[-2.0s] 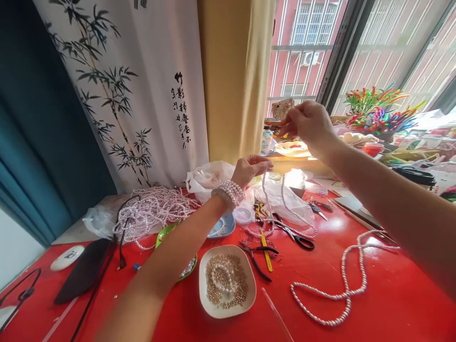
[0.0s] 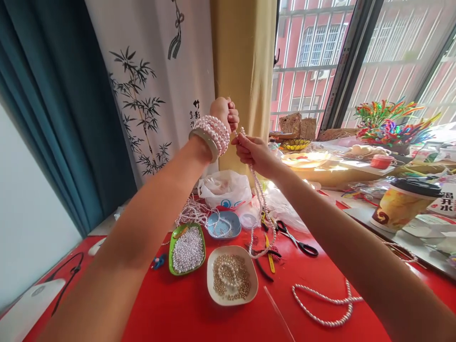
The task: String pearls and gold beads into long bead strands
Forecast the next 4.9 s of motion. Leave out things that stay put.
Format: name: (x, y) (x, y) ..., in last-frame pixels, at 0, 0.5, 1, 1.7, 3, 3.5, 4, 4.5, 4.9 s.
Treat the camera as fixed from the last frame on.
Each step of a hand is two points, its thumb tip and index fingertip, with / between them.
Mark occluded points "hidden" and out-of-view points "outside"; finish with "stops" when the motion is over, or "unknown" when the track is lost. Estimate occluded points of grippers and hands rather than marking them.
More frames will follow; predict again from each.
long pale pink pearl strand: (259, 195) (251, 169) (251, 180) (245, 185) (234, 186) (238, 137) (253, 217) (221, 279) (218, 273)
right hand: (240, 131)/(235, 143) (251, 154)/(249, 165) (259, 177)/(250, 188) (255, 88)/(240, 103) (226, 118)/(223, 123) (258, 56)/(257, 57) (295, 163)/(297, 165) (263, 222)/(260, 227) (236, 223)/(229, 226)

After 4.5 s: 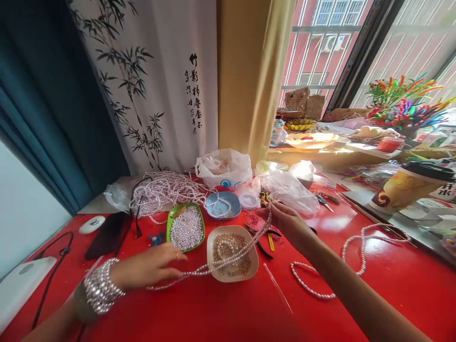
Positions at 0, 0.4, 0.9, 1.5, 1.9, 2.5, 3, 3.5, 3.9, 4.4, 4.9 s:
long pale pink pearl strand: (224, 261) (222, 257) (219, 252) (220, 250) (220, 250) (221, 251) (222, 251) (219, 249) (218, 249) (215, 250) (222, 252)
left hand: (185, 272)/(193, 262) (243, 212)/(247, 210) (233, 212)/(236, 206) (231, 214)/(236, 212) (234, 212)/(236, 214) (237, 215)/(238, 218) (233, 209)/(238, 213) (233, 208)/(230, 211) (233, 207)/(228, 210) (233, 215)/(227, 215) (230, 214)/(232, 217)
right hand: (271, 205)/(266, 209) (242, 206)/(234, 209) (236, 204)/(231, 211) (237, 205)/(230, 208) (235, 204)/(229, 209) (233, 210)/(229, 216) (244, 195)/(239, 202) (246, 195)/(241, 199) (245, 200)/(240, 206) (241, 203)/(233, 203) (242, 203)/(239, 206)

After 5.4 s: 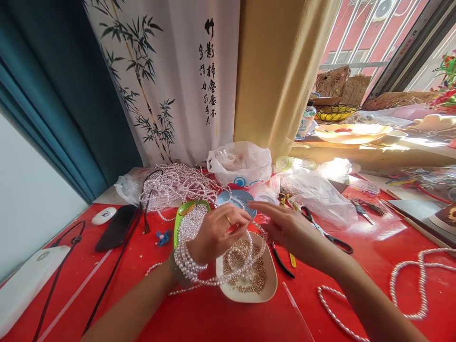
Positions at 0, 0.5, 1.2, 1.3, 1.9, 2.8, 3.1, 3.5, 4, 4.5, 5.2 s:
long pale pink pearl strand: (235, 274) (237, 271) (237, 274) (237, 274) (239, 276) (235, 278) (231, 276) (228, 280) (231, 281) (228, 282) (237, 282)
left hand: (246, 226)/(248, 230) (246, 227)/(251, 228) (252, 233)/(250, 235) (251, 233)/(249, 236) (247, 217)/(243, 218) (243, 211)/(238, 213) (247, 213)/(241, 209) (250, 229)/(251, 232) (251, 221)/(250, 220) (250, 231)/(248, 225) (250, 223)/(242, 223)
right hand: (271, 220)/(252, 207) (263, 220)/(254, 219) (272, 226)/(258, 229) (273, 227)/(257, 229) (268, 229)/(259, 231) (259, 225)/(252, 228) (268, 211)/(256, 212) (252, 214)/(245, 221) (263, 221)/(261, 227) (262, 239)/(257, 243) (257, 225)/(250, 226)

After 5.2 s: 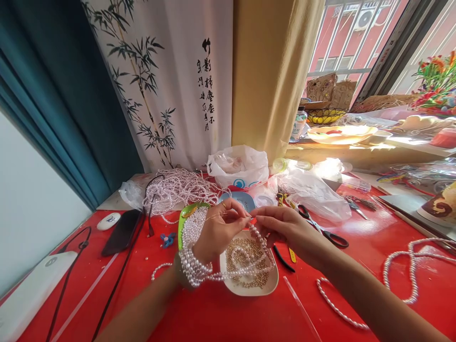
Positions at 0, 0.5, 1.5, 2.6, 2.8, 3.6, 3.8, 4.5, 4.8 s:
long pale pink pearl strand: (241, 272) (241, 271) (242, 272) (235, 263) (233, 262) (237, 260) (242, 261) (250, 268) (249, 268)
left hand: (250, 218)/(243, 219) (251, 217)/(246, 214) (248, 217)/(241, 217) (235, 201)/(233, 205) (234, 201)/(233, 206) (248, 213)/(247, 214) (259, 224)/(256, 218) (255, 223)/(261, 232) (251, 219)/(254, 226)
right hand: (256, 220)/(250, 222) (252, 220)/(254, 225) (286, 204)/(274, 199) (265, 224)/(255, 225) (265, 225)/(259, 231) (261, 222)/(257, 223) (263, 225)/(259, 224) (269, 221)/(270, 229) (286, 211)/(276, 205)

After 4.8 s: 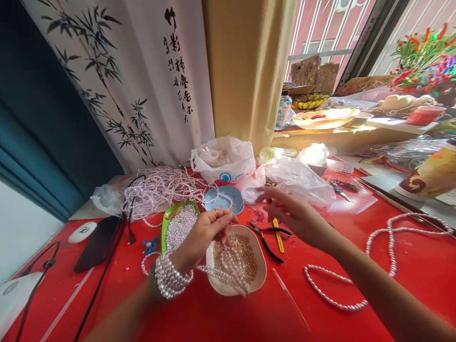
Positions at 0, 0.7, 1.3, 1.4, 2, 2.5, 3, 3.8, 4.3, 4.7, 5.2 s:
long pale pink pearl strand: (232, 271) (231, 263) (233, 260) (232, 261) (221, 264) (217, 259) (220, 262) (218, 265) (215, 265) stops
yellow and black pliers: (270, 185) (270, 185) (272, 191) (271, 192) (282, 188) (293, 164) (248, 226) (243, 226) (241, 225) (241, 223) (239, 222)
left hand: (233, 216)/(237, 223) (227, 209)/(232, 210) (229, 210)/(235, 207) (229, 210)/(235, 207) (222, 211)/(233, 207) (211, 200)/(221, 194) (215, 201)/(213, 196) (225, 211)/(221, 210) stops
right hand: (270, 204)/(260, 198) (301, 214)/(308, 212) (273, 188)/(278, 184) (271, 189)/(277, 187) (277, 179)/(279, 185) (301, 190)/(284, 174) (263, 249)/(247, 222) (254, 248)/(238, 224) (248, 243)/(240, 234) (253, 243)/(236, 220) (245, 238)/(242, 228)

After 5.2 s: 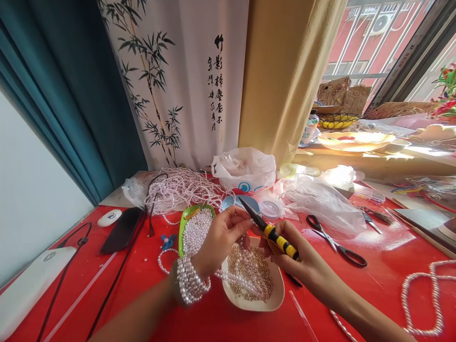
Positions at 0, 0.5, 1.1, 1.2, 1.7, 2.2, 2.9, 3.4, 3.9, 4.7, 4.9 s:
long pale pink pearl strand: (241, 276) (244, 278) (248, 276) (250, 277) (250, 272) (249, 276) (248, 276) (243, 279) (242, 269) stops
yellow and black pliers: (272, 235) (273, 239) (300, 210) (307, 211) (314, 213) stops
small black-handled cutters: (294, 279) (294, 279) (294, 279) (294, 279) (294, 279) (282, 259) (284, 258) (290, 217) (274, 226) (271, 229) (270, 228)
left hand: (255, 221)/(249, 220) (257, 224)/(252, 224) (255, 223)/(254, 223) (257, 224)/(256, 224) (255, 222)/(253, 224) (250, 221)/(249, 221) (248, 216)/(246, 216) stops
right hand: (272, 253)/(268, 242) (273, 255)/(260, 241) (298, 220)/(300, 214) (305, 217)/(310, 212) (277, 215)/(269, 207) (280, 255)/(283, 240) (282, 265)/(284, 243) (286, 222)/(282, 214) (273, 229)/(268, 217) (268, 232)/(265, 224) (268, 232)/(265, 224)

